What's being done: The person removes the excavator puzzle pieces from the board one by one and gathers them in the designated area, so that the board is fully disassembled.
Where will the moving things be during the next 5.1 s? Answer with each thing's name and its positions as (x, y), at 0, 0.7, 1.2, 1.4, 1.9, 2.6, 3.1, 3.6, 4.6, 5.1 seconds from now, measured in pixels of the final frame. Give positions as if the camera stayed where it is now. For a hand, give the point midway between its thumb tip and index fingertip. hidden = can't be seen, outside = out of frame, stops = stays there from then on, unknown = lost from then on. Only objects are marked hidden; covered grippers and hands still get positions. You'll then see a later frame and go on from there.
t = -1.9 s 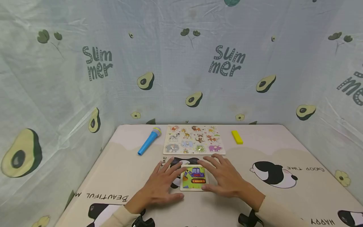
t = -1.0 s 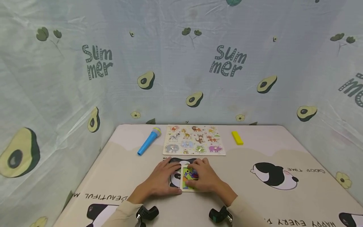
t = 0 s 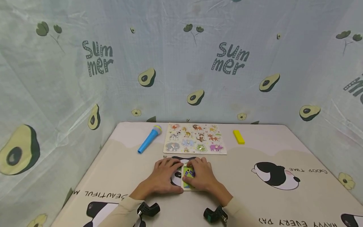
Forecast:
green corner puzzle piece with excavator arm: (188, 170) (188, 170) (188, 169) (187, 169) (188, 169) (192, 166) (205, 161) (213, 160) hidden hidden
right hand: (183, 172) (183, 169) (183, 170) (184, 169) (184, 168) (189, 163) (204, 157) (211, 157) (206, 158) (191, 166)

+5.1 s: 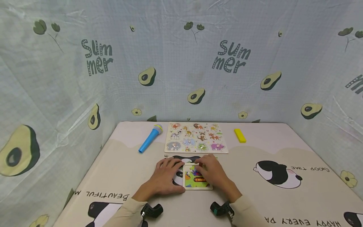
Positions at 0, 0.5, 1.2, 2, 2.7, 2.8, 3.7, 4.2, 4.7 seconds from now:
puzzle piece with purple cab top: (196, 168) (196, 168) (197, 167) (213, 155) (224, 158) stops
right hand: (193, 165) (189, 169) (189, 167) (207, 155) (220, 156) (220, 156) (220, 155) (205, 159) (197, 171)

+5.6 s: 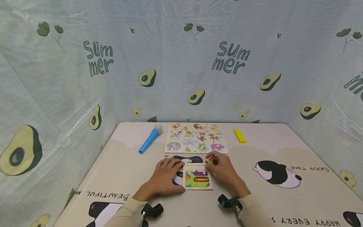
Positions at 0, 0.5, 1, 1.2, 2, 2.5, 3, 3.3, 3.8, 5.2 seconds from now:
green and yellow corner puzzle piece: (210, 162) (228, 154) (232, 158) stops
puzzle piece with yellow excavator bucket: (189, 176) (189, 176) (189, 176) (189, 176) (189, 176) (189, 176) (189, 176) (189, 175) (190, 175) (216, 167)
right hand: (203, 162) (223, 153) (231, 153) (230, 155) (231, 153) (216, 152) (194, 166) (189, 174) (189, 174) (215, 163)

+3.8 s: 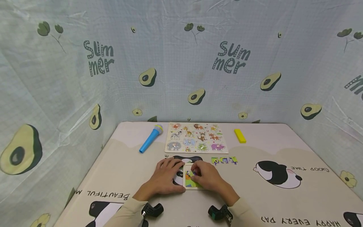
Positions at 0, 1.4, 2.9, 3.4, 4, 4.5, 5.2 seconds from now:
puzzle piece with yellow excavator bucket: (190, 175) (216, 167) (217, 169) hidden hidden hidden hidden
right hand: (189, 174) (215, 163) (215, 165) (201, 167) (192, 174) stops

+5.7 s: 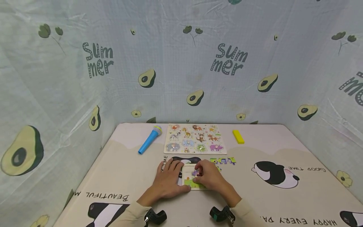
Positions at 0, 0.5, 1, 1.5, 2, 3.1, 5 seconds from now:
purple and red center puzzle piece: (195, 173) (204, 163) (224, 166) stops
puzzle piece with excavator rear and track: (203, 176) (203, 176) (203, 176) (203, 176) (203, 176) (203, 175) (234, 164)
right hand: (192, 175) (201, 164) (222, 163) (223, 166) (223, 166) (200, 175) (233, 161)

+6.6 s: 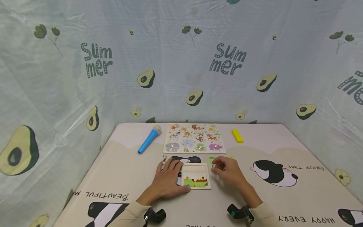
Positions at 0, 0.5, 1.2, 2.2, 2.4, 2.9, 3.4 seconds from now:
green corner puzzle piece with blue patch: (188, 182) (188, 182) (188, 182) (207, 171) (213, 173) (216, 177) (217, 178)
right hand: (210, 167) (187, 181) (187, 180) (206, 167) (211, 168) (214, 173) (214, 174)

